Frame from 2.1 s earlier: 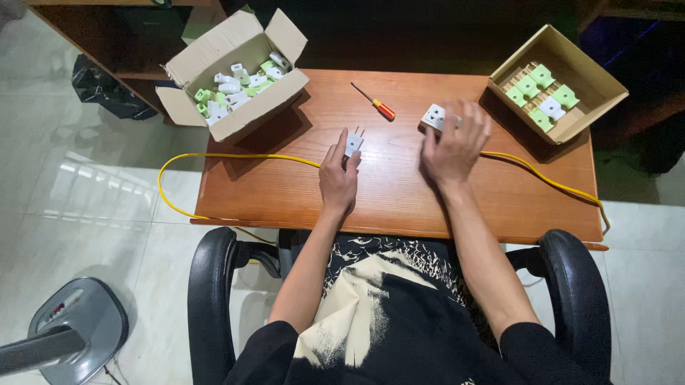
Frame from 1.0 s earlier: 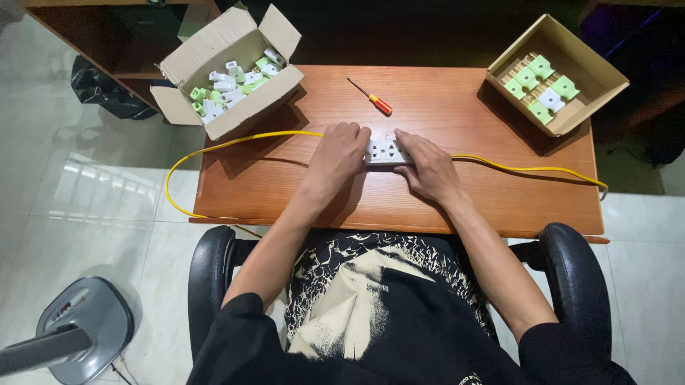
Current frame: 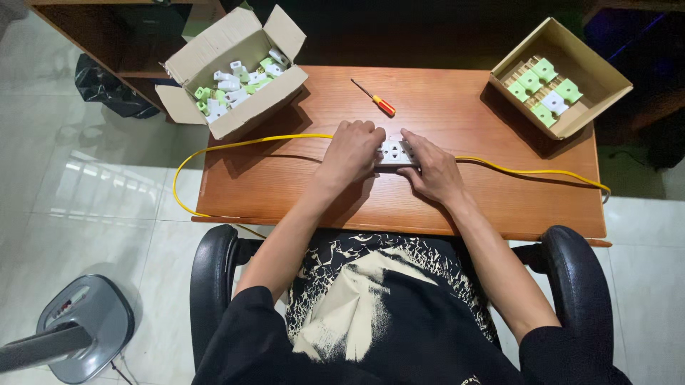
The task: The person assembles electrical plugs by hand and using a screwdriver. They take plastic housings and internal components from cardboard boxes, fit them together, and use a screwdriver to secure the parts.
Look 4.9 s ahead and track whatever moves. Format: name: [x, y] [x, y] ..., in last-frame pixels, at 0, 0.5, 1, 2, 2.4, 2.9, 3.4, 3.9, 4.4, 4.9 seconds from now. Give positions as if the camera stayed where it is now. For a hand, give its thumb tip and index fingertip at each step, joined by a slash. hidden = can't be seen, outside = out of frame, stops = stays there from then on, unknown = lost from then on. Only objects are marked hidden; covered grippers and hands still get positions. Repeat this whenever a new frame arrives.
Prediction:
left hand: [376, 154]/[378, 141] [373, 153]/[375, 124] [369, 179]/[359, 141] [368, 170]/[363, 140] stops
right hand: [396, 170]/[401, 131] [398, 170]/[400, 130] [392, 171]/[396, 131] [395, 168]/[406, 130] [397, 168]/[405, 133] [396, 168]/[408, 126] [396, 166]/[410, 123] [397, 166]/[412, 123] [397, 166]/[413, 122] [396, 168]/[408, 134]

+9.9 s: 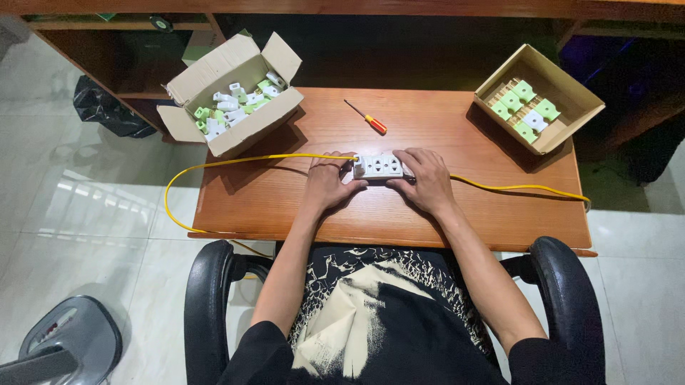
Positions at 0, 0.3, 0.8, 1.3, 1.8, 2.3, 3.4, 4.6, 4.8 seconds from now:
white two-pin plug with yellow cord: [358, 165] [357, 162] [364, 154] [379, 157] [379, 160] stops
left hand: [363, 186]/[357, 157] [366, 176]/[359, 148] [371, 161]/[367, 147] [381, 165]/[381, 151] [382, 168]/[383, 153] [366, 185]/[364, 154] [364, 186]/[359, 160] stops
right hand: [391, 182]/[393, 152] [391, 181]/[393, 152] [390, 182]/[393, 152] [390, 181]/[393, 152] [390, 182]/[393, 152] [390, 182]/[395, 153] [389, 182]/[401, 142] [390, 182]/[403, 141] [390, 184]/[396, 151]

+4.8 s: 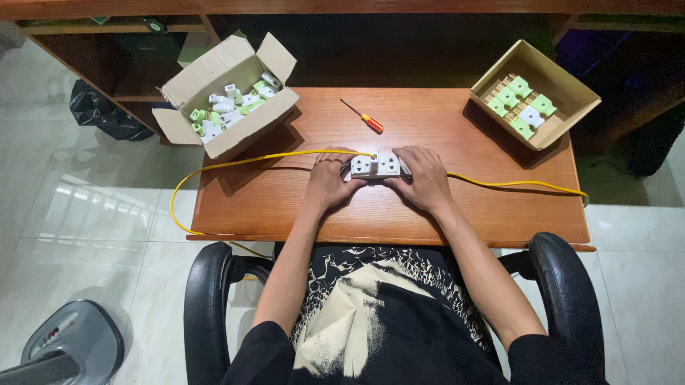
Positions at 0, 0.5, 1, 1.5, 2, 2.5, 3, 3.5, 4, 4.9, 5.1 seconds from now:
right hand: [387, 182]/[392, 149] [387, 180]/[398, 138] [387, 181]/[391, 148] [387, 181]/[393, 148] [388, 181]/[392, 147] [388, 181]/[397, 140] [387, 180]/[399, 136] [385, 181]/[397, 140] [386, 181]/[398, 139] [387, 181]/[393, 146] [388, 181]/[392, 148]

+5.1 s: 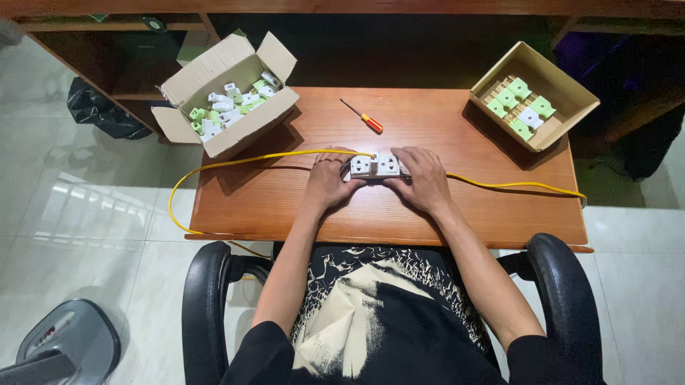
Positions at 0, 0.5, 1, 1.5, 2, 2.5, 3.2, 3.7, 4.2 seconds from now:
white two-pin plug with yellow cord: [374, 163] [374, 163] [374, 163] [374, 163] [374, 163] [374, 163] [374, 163] [374, 162] [388, 153]
white power strip with yellow cord: [376, 165] [375, 165] [375, 165] [375, 165] [375, 165] [375, 165] [375, 165] [375, 165] [389, 160]
left hand: [360, 186]/[355, 158] [361, 185]/[356, 158] [361, 184]/[355, 158] [361, 185]/[355, 158] [361, 185]/[354, 158] [362, 184]/[356, 157] [361, 185]/[355, 158] [373, 180]/[365, 152] [391, 161]/[389, 148]

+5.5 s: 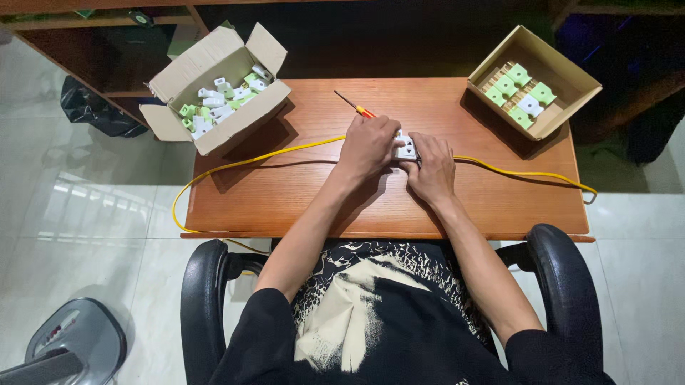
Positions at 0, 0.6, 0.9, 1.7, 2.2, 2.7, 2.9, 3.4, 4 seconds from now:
white two-pin plug with yellow cord: [397, 138] [370, 125] [358, 141] [362, 150] stops
white power strip with yellow cord: [397, 148] [413, 132] [430, 118] [419, 124] stops
red and yellow screwdriver: [360, 109] [360, 109] [360, 109] [360, 109] [360, 109] [361, 107] [362, 132] [394, 146] [397, 155]
left hand: [400, 143]/[398, 129] [366, 134]/[359, 120] [357, 153]/[350, 132] [366, 159]/[362, 147] [365, 159]/[361, 148] [362, 159]/[356, 150] [360, 156]/[356, 148] [361, 156]/[355, 144] [364, 156]/[358, 149]
right hand: [402, 165]/[408, 134] [416, 154]/[437, 128] [432, 137]/[462, 106] [418, 148]/[443, 110] [413, 144]/[438, 109] [363, 134]/[361, 113] [361, 153]/[365, 138] [404, 147]/[401, 144] [407, 156]/[405, 151]

